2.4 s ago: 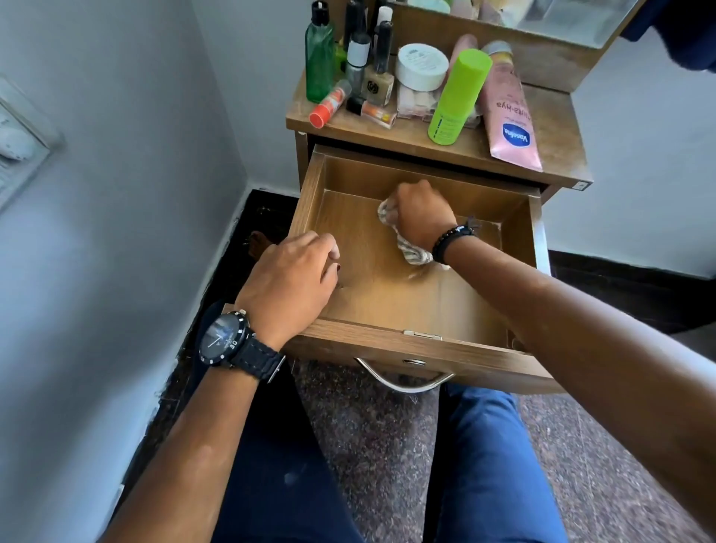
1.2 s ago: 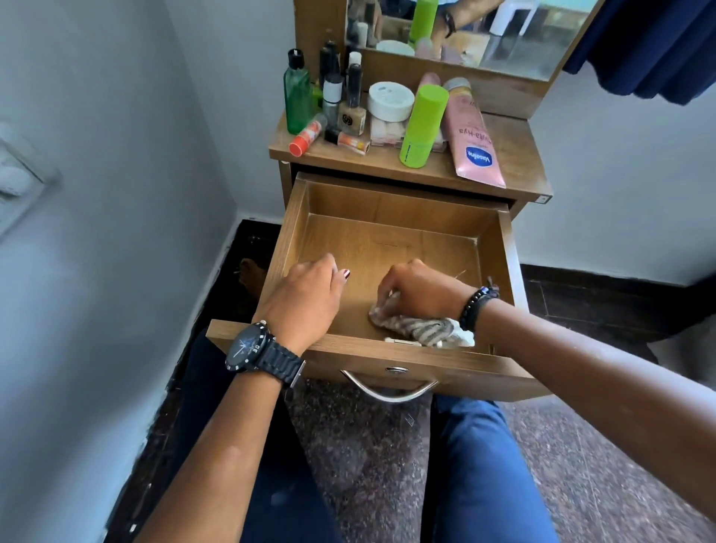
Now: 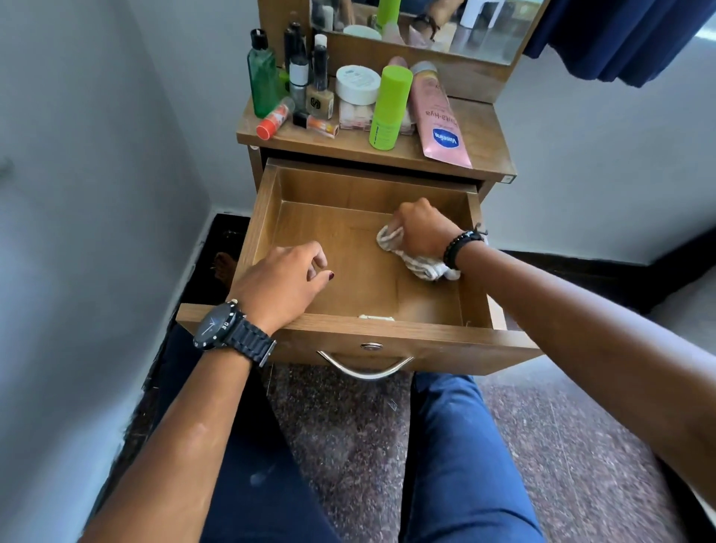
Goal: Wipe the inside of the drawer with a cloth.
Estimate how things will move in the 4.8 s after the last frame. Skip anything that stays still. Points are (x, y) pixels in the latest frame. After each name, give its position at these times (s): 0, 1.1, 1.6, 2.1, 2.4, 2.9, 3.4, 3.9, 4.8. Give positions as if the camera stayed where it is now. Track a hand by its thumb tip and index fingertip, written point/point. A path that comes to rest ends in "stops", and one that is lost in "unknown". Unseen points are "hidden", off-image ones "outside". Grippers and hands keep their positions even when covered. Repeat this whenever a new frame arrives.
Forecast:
striped cloth: (414, 257) (447, 308) (461, 305) (440, 266) (444, 279) (449, 273) (487, 313) (432, 306) (305, 301)
left hand: (334, 265)/(328, 261) (357, 258)/(337, 276) (352, 262)/(334, 273) (348, 262)/(332, 272) (347, 263)/(330, 272) (341, 266)/(322, 275) (342, 264)/(329, 272) (241, 241)/(249, 226) (218, 247)/(238, 222)
right hand: (394, 242)/(389, 231) (411, 291)/(406, 284) (427, 264)/(426, 260) (425, 226)/(421, 226) (419, 229)/(415, 216) (423, 244)/(427, 228) (425, 305)/(446, 316) (395, 294)/(393, 308) (276, 294)/(266, 293)

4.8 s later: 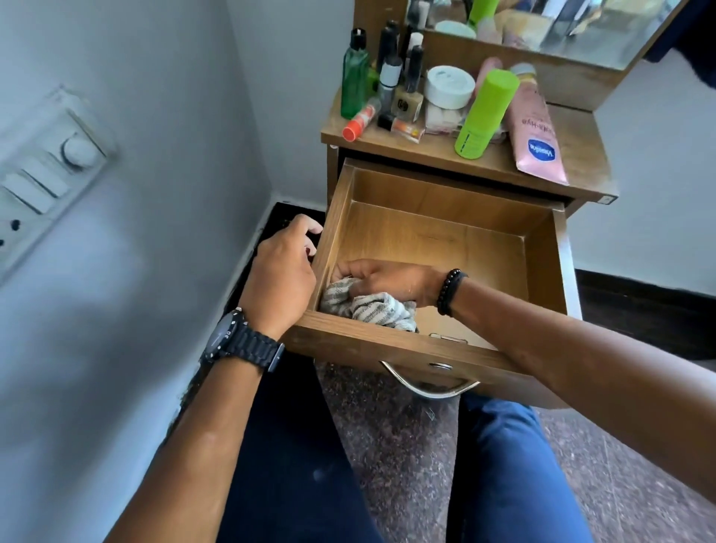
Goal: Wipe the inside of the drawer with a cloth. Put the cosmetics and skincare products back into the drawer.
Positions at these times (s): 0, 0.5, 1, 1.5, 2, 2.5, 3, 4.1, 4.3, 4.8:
striped cloth: (371, 307) (370, 285) (482, 268) (568, 270) (651, 213) (615, 122) (623, 116) (634, 121) stops
lime green bottle: (487, 114) (487, 114) (487, 114) (487, 114) (487, 114) (487, 114) (487, 114) (489, 111) (485, 142) (467, 197)
pink Vaseline tube: (535, 125) (535, 125) (535, 125) (535, 125) (535, 125) (535, 125) (535, 125) (535, 125) (535, 125) (541, 101)
left hand: (296, 245)/(317, 221) (271, 244)/(290, 217) (409, 216)/(424, 212) (555, 242)/(515, 217) (603, 191)/(626, 186) (599, 120)/(608, 82) (606, 107)/(599, 102) (509, 126)/(502, 67) (506, 157)/(494, 90) (483, 216)/(475, 159)
right hand: (343, 296)/(335, 295) (361, 268)/(349, 263) (474, 241)/(456, 223) (587, 215)/(601, 178) (634, 212)/(621, 192) (602, 128)/(590, 105) (608, 124)/(608, 106) (551, 108)/(547, 73) (527, 118)/(541, 111) (553, 132)/(564, 107)

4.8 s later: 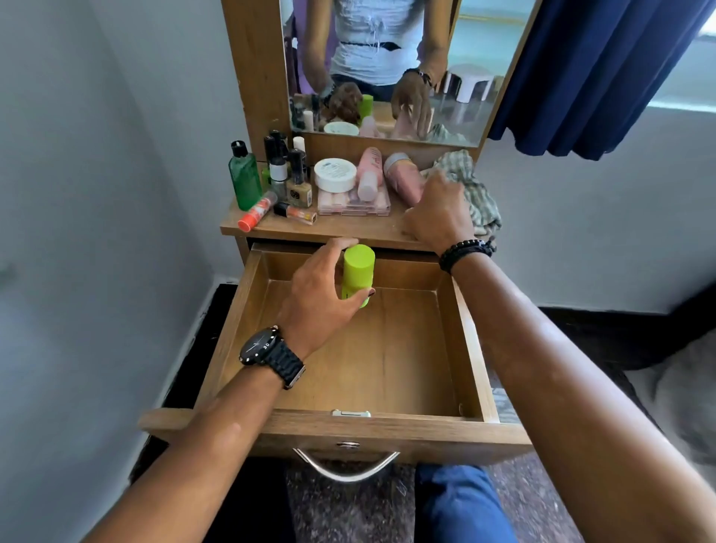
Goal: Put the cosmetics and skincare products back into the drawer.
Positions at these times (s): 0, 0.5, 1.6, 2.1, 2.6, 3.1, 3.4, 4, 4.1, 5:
lime green bottle: (358, 274) (354, 282) (362, 304) (363, 309) (365, 315) (376, 353) (386, 372) (404, 382) (404, 383) (397, 379)
pink Vaseline tube: (409, 185) (480, 208) (431, 356) (435, 363) (430, 363) (433, 368) (425, 361) (430, 362) (430, 362) (424, 365)
left hand: (372, 290)/(355, 242) (370, 298)/(352, 249) (374, 320)/(361, 277) (376, 326)/(362, 281) (376, 327)/(360, 284) (389, 353)/(375, 317) (393, 369)/(384, 339) (392, 382)/(394, 357) (392, 381)/(396, 357) (392, 366)/(394, 346)
right hand: (423, 209)/(429, 188) (498, 221)/(517, 202) (413, 316)/(413, 286) (413, 341)/(412, 310) (399, 340)/(419, 315) (397, 332)/(398, 303) (406, 313)/(410, 307) (418, 327)/(419, 328) (419, 330)/(423, 328) (418, 322)/(423, 319)

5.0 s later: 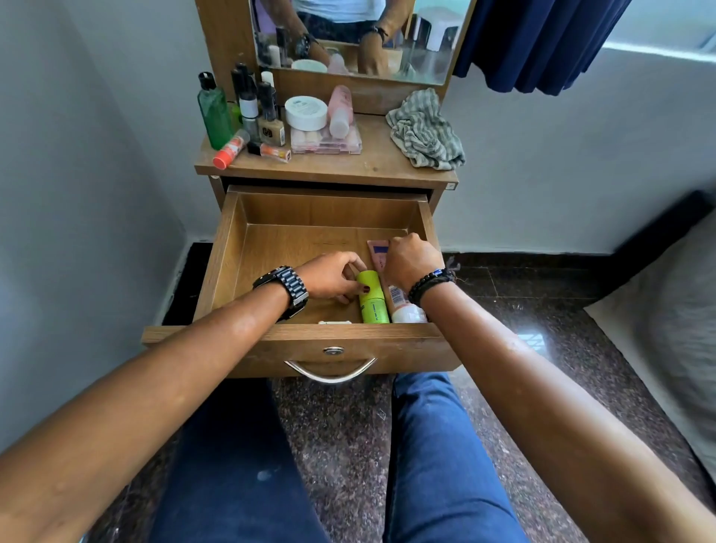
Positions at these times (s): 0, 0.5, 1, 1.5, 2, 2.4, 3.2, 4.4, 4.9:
round white jar: (305, 112) (305, 112) (305, 112) (305, 107) (342, 132) (349, 144) (314, 249) (338, 253) (352, 251)
small pink bottle: (340, 111) (340, 111) (340, 108) (359, 112) (398, 114) (393, 132) (371, 231) stops
left hand: (368, 290)/(369, 274) (359, 251)/(360, 237) (307, 146)/(311, 121) (316, 132)/(309, 101) (364, 163)/(350, 125) (364, 162)/(356, 119) (325, 265)/(320, 229) (346, 270)/(336, 239) (348, 260)/(345, 235)
right hand: (389, 249)/(394, 248) (373, 228)/(376, 238) (335, 120)/(338, 101) (356, 126)/(362, 116) (403, 114)/(411, 104) (401, 128)/(409, 120) (383, 232)/(390, 224) (374, 233)/(378, 222) (400, 226)/(389, 228)

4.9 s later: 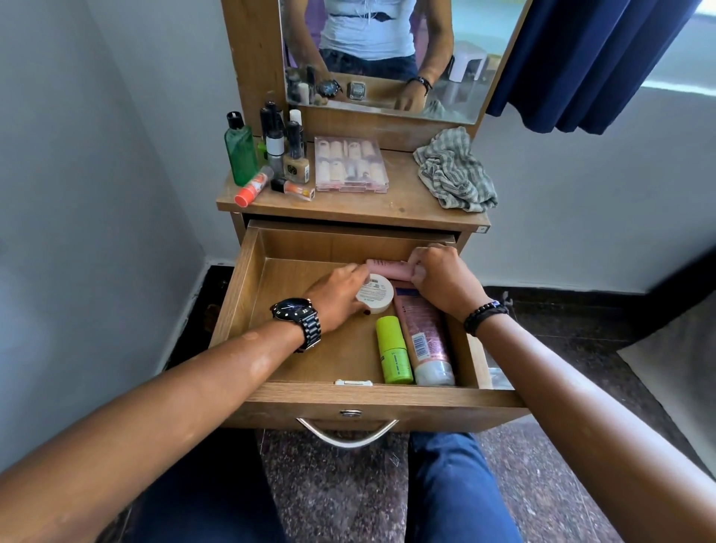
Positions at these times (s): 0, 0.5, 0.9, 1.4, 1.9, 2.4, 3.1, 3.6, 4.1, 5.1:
clear pink plastic case: (350, 163) (350, 163) (350, 163) (370, 171) (388, 197) (345, 290) (329, 336) (334, 339) (319, 337) (330, 340)
left hand: (369, 302)/(367, 275) (356, 230)/(363, 206) (344, 206)/(333, 160) (353, 206)/(355, 193) (342, 205)/(347, 209) (309, 300)/(314, 293) (300, 335)/(303, 319) (305, 337)/(304, 326) (296, 319)/(298, 310) (313, 337)/(311, 311)
right hand: (427, 268)/(414, 269) (391, 215)/(385, 211) (368, 192)/(360, 174) (403, 198)/(395, 194) (421, 217)/(423, 221) (390, 311)/(380, 279) (362, 341)/(358, 299) (371, 320)/(368, 303) (356, 314)/(357, 299) (365, 325)/(352, 310)

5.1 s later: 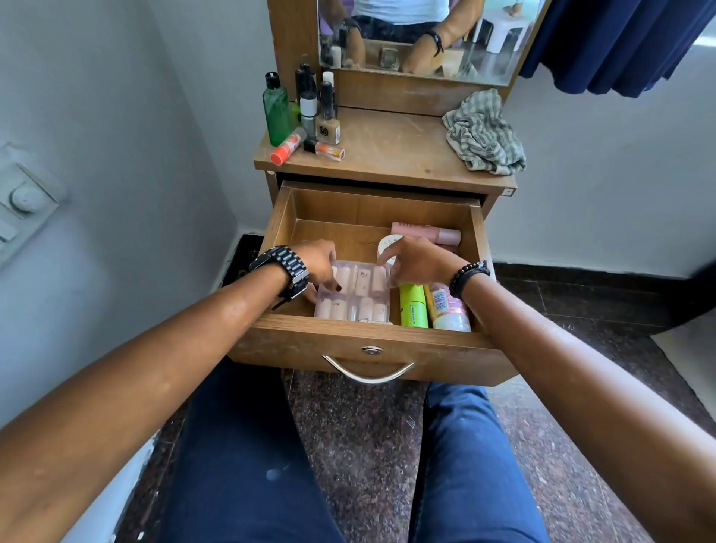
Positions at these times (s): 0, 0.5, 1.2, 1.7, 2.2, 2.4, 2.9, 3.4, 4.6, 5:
dark green bottle with black cap: (276, 111) (276, 111) (276, 111) (261, 99) (279, 140) (299, 214) (302, 282) (302, 299) stops
beige foundation bottle with black cap: (328, 124) (328, 124) (328, 124) (326, 121) (342, 105) (361, 137) (355, 212) (357, 228) (296, 213) (292, 212)
left hand: (339, 290)/(338, 268) (331, 253)/(331, 232) (283, 100)/(250, 85) (265, 91)/(248, 77) (280, 131)/(262, 110) (304, 208)/(300, 179) (303, 278)/(308, 256) (300, 281)/(308, 270) (273, 205)/(271, 193) (276, 201)/(270, 182)
right hand: (388, 282)/(376, 269) (378, 248)/(372, 239) (323, 142)/(319, 136) (322, 98)/(336, 87) (341, 84)/(347, 84) (359, 123)/(364, 117) (354, 201)/(358, 199) (354, 217)/(357, 214) (297, 207)/(303, 205) (322, 189)/(311, 187)

